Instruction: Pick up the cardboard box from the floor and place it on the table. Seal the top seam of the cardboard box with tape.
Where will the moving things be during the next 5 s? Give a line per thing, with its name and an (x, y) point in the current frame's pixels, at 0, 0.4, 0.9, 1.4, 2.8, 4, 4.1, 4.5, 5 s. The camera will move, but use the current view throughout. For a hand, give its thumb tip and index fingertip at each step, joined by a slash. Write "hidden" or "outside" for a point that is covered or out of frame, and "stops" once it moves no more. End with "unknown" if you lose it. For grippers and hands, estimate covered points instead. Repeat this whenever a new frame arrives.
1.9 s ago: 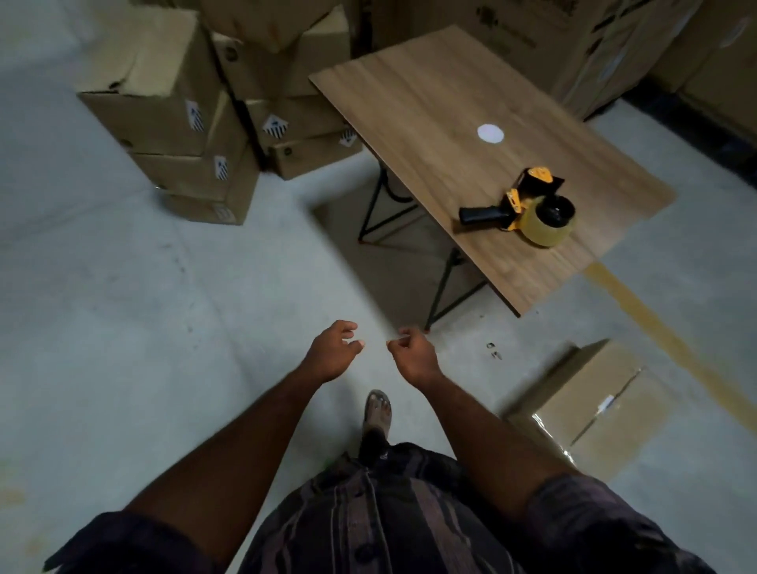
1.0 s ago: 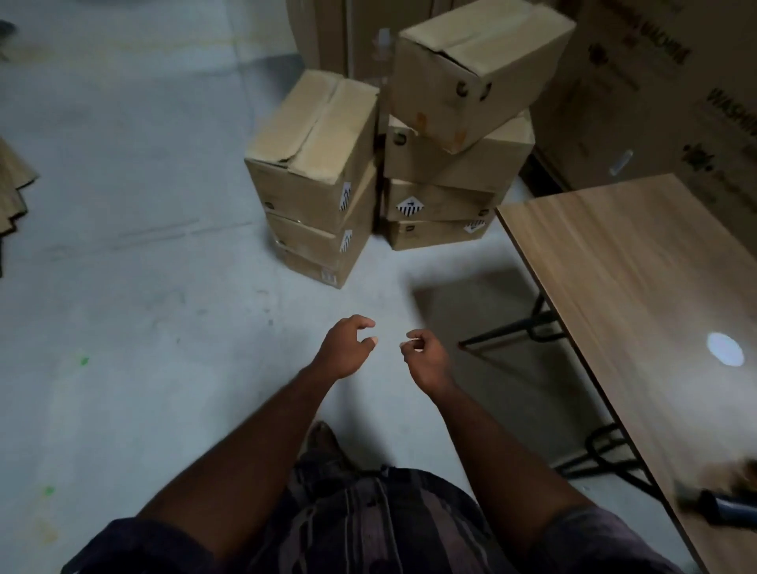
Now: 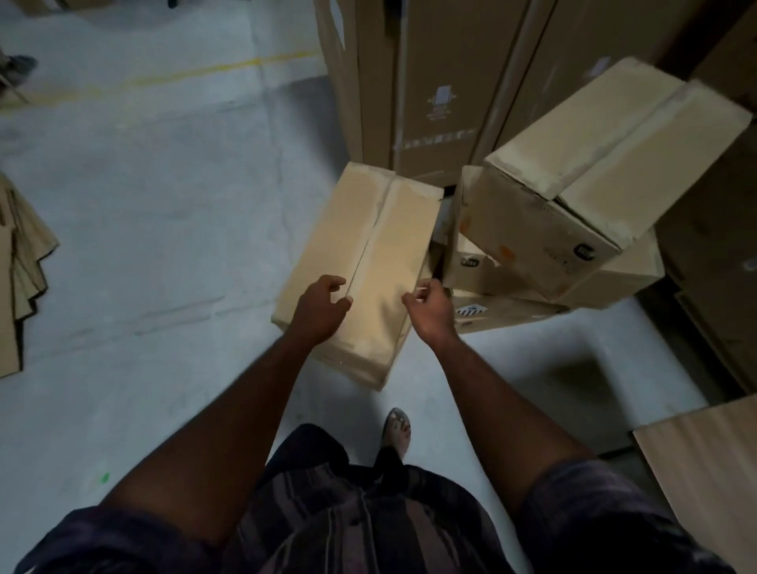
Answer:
brown cardboard box: (361, 263) (361, 263) (367, 263) (365, 261) (387, 501) outside outside outside outside
left hand: (349, 299)/(341, 284) (346, 229)/(339, 217) (342, 242)/(320, 225) (334, 241)/(320, 232) (332, 443)/(335, 400) outside outside outside outside
right hand: (404, 295)/(415, 288) (402, 239)/(419, 237) (377, 248)/(429, 261) (382, 251)/(418, 264) (440, 535)/(486, 516) outside outside outside outside

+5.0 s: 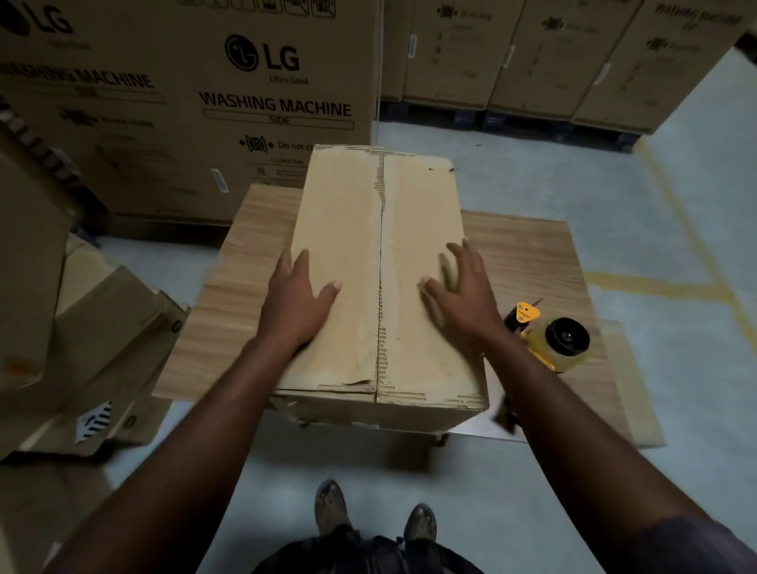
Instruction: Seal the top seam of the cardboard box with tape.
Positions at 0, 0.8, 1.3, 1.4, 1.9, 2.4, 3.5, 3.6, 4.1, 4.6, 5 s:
brown cardboard box: (381, 279) (346, 252) (343, 244) (340, 244) (336, 242) (344, 238) (372, 243) stops
orange and black tape dispenser: (542, 343) (542, 343) (542, 343) (542, 343) (542, 343) (542, 343) (542, 343) (542, 343) (547, 343) (601, 282) (608, 165)
left hand: (334, 282)/(301, 252) (301, 287)/(293, 266) (383, 363)/(346, 298) (378, 369)/(346, 307) (279, 332)/(280, 263) (268, 291)/(267, 234) (388, 260)/(399, 259) (461, 311)/(474, 310) (534, 360)/(537, 363) (585, 306)/(594, 313) (503, 164)/(532, 189)
right hand: (424, 276)/(447, 247) (327, 318)/(359, 286) (422, 205)/(450, 183) (425, 197)/(454, 176) (433, 225)/(471, 212) (457, 246)/(478, 244) (528, 334)/(537, 330) (522, 346)/(530, 349) (531, 354)/(522, 364) (600, 287)/(560, 316) (596, 203)/(573, 217)

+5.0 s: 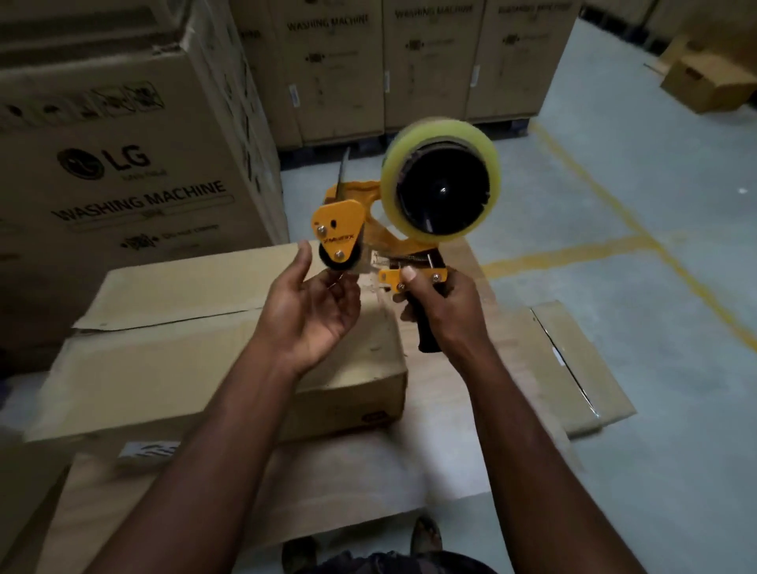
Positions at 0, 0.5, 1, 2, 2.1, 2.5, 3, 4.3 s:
orange and black tape dispenser: (405, 225) (73, 248) outside (12, 306) (17, 304) (11, 306) (112, 297) (244, 280)
left hand: (309, 247)/(350, 262) (97, 301)/(147, 298) (71, 353)/(67, 337) (91, 328)/(114, 341) (104, 345)/(126, 362) (83, 331)/(77, 320) (81, 330)/(85, 317) (249, 338)/(248, 332)
right hand: (404, 268)/(399, 280) (202, 302)/(195, 290) (119, 327)/(157, 315) (139, 319)/(166, 302) (144, 319)/(166, 301) (140, 325)/(172, 314) (215, 313)/(243, 299) (306, 306)/(325, 289)

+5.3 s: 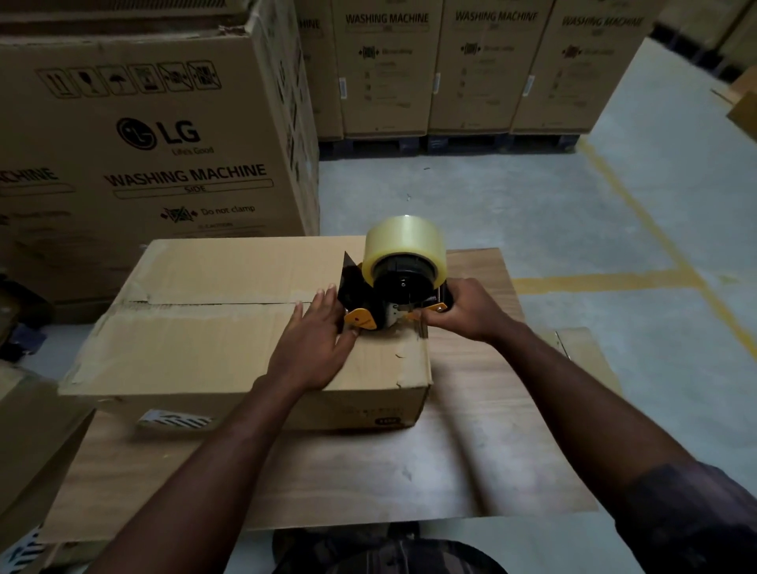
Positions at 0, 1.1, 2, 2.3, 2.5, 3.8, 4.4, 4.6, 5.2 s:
orange and black tape dispenser: (397, 278) (468, 277) (459, 333) (481, 343) (487, 344) (476, 345) stops
left hand: (354, 324)/(350, 293) (434, 346)/(422, 295) (433, 342)/(412, 288) (432, 344)/(411, 288) (433, 344)/(412, 288) (303, 327)/(308, 293) (219, 325)/(237, 301) (145, 320)/(162, 301) (139, 318)/(146, 298)
right hand: (411, 312)/(417, 303) (476, 311)/(482, 312) (486, 359)/(506, 366) (479, 352)/(484, 387) (483, 342)/(466, 369) (355, 304)/(388, 276) (251, 327)/(279, 293) (277, 315)/(320, 290) (99, 334)/(154, 297)

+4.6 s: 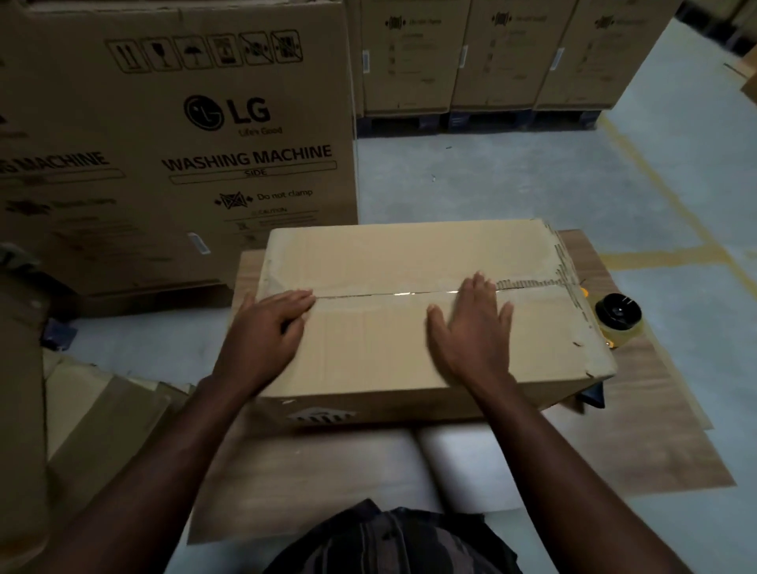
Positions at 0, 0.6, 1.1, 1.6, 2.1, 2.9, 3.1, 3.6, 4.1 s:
brown cardboard box: (426, 320) (426, 320) (426, 320) (405, 313) (357, 292) (510, 331) (500, 324) (486, 321) (504, 328)
left hand: (301, 314)/(314, 294) (292, 313)/(286, 291) (306, 243)/(282, 224) (287, 252)/(269, 236) (238, 324)/(206, 317) (489, 445)/(469, 415) (535, 456)/(520, 428) (508, 464)/(516, 430) (569, 454)/(573, 393)
right hand: (437, 305)/(473, 278) (274, 331)/(302, 290) (248, 336)/(287, 279) (218, 367)/(271, 290) (288, 426)/(278, 338) (523, 449)/(507, 384) (522, 448)/(508, 383) (502, 454)/(510, 395) (645, 419)/(636, 404)

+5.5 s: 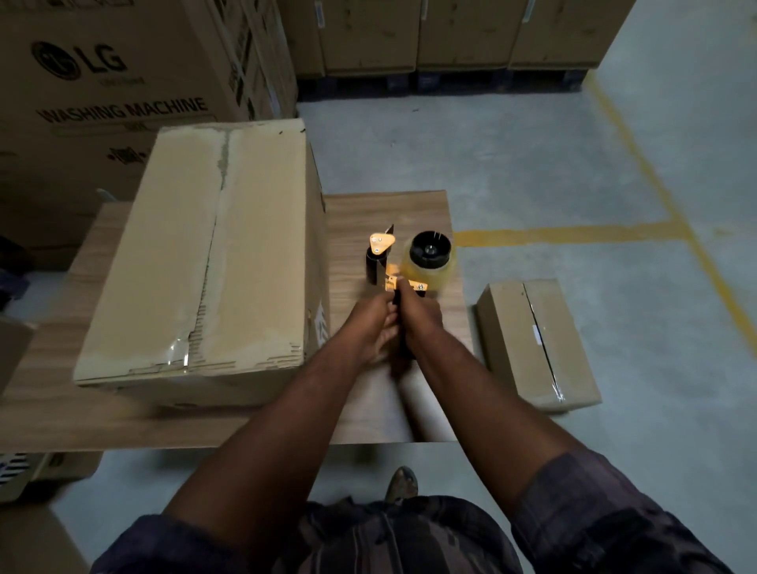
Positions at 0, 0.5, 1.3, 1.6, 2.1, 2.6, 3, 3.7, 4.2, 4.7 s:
orange and black tape dispenser: (408, 267) (287, 209) (67, 324) (75, 328) (85, 332) (118, 333) (122, 334) (163, 342) (218, 332) (304, 328)
left hand: (395, 297)/(404, 298) (215, 234)/(242, 240) (52, 379)/(50, 377) (40, 380)/(43, 376) (56, 375)/(60, 370) (109, 387)/(111, 395) (81, 357)/(93, 358) (85, 368)/(75, 364) (163, 409)/(166, 366) (162, 400)/(164, 363)
right hand: (396, 274)/(392, 300) (279, 270)/(304, 268) (85, 395)/(139, 362) (109, 387)/(138, 368) (105, 385)/(157, 355) (146, 383)/(183, 347) (148, 381)/(169, 347) (175, 392)/(217, 356) (244, 379)/(264, 354) (325, 375)/(327, 359)

